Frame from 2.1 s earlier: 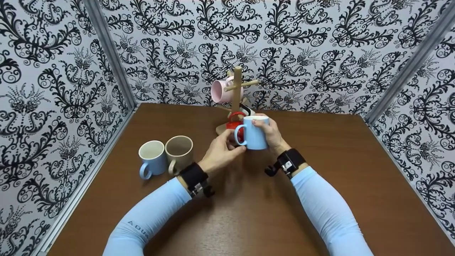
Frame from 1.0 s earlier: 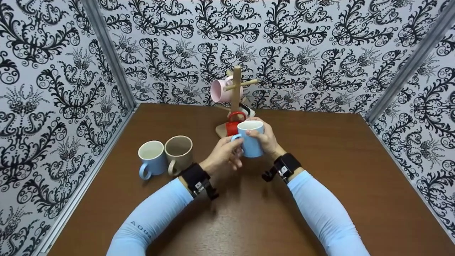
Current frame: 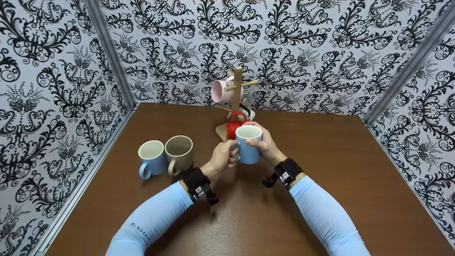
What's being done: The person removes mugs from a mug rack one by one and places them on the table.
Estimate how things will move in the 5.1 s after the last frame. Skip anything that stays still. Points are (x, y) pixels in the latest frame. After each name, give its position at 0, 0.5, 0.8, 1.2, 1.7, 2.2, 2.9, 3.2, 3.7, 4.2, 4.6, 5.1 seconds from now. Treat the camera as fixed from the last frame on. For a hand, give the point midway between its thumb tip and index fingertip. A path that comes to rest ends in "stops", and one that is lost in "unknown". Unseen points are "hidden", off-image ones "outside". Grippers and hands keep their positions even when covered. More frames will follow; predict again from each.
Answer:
light blue mug: (248, 144) (249, 146) (248, 148) (248, 149) (245, 149) (240, 148) (223, 149) (219, 149) (214, 151) (211, 152) stops
left hand: (235, 150) (235, 153) (235, 155) (235, 158) (231, 160) (228, 161) (216, 163) (213, 164) (209, 165) (206, 165) stops
right hand: (246, 135) (247, 139) (246, 140) (245, 144) (247, 148) (256, 152) (264, 159) (265, 161) (265, 163) stops

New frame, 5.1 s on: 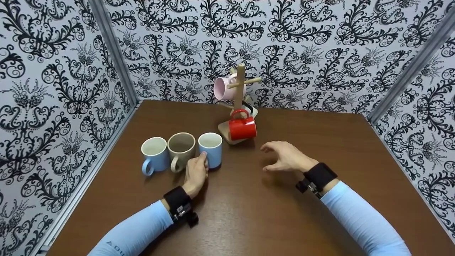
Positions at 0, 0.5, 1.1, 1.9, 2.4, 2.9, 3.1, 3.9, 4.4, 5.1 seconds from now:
left hand: (207, 162) (206, 163) (203, 165) (206, 167) (202, 169) (204, 166) (213, 174) (229, 184) (233, 188) (235, 193)
right hand: (264, 161) (265, 161) (264, 163) (260, 158) (264, 142) (267, 137) (266, 134) (255, 131) (247, 130) (254, 127)

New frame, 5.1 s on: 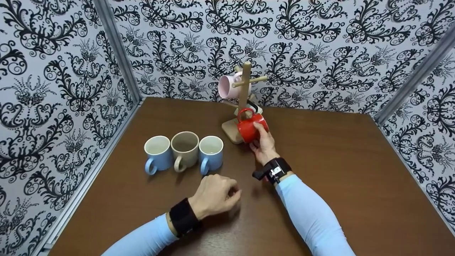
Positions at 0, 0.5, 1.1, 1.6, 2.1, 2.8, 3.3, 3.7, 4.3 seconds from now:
red mug: (252, 128) (256, 127) (258, 126) (258, 125) (259, 125) (261, 127) (261, 128) (263, 129) (265, 133)
right hand: (258, 126) (260, 122) (260, 118) (261, 117) (262, 116) (264, 116) (263, 119) (265, 121) (267, 124)

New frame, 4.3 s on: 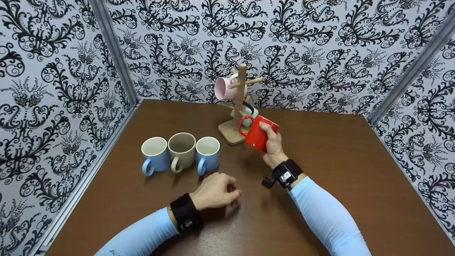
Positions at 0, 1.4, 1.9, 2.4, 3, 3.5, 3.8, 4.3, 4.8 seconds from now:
red mug: (261, 133) (264, 142) (264, 147) (263, 154) (262, 163) (260, 167) (259, 168) (259, 169) (258, 173)
left hand: (238, 195) (239, 191) (240, 187) (240, 185) (241, 171) (248, 173) (249, 172) (242, 170) (241, 178)
right hand: (263, 125) (263, 135) (262, 140) (261, 148) (258, 157) (256, 162) (256, 163) (255, 164) (254, 168)

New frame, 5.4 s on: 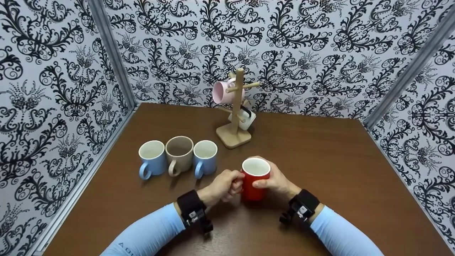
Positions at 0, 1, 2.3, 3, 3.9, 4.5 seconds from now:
red mug: (255, 178) (251, 170) (241, 158) (235, 155) stops
left hand: (239, 183) (242, 181) (236, 173) (233, 170) stops
right hand: (251, 175) (253, 169) (259, 171) (262, 174) (268, 178) (267, 181)

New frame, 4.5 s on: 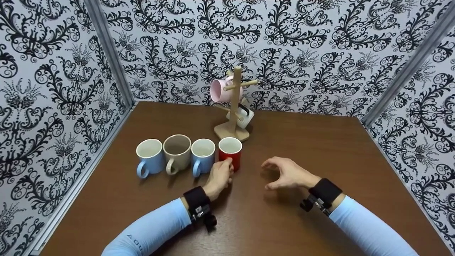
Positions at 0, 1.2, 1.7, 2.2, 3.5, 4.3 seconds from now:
left hand: (233, 167) (231, 172) (233, 131) (235, 85) (239, 91) (243, 89)
right hand: (265, 180) (267, 171) (264, 140) (254, 87) (244, 90) (252, 92)

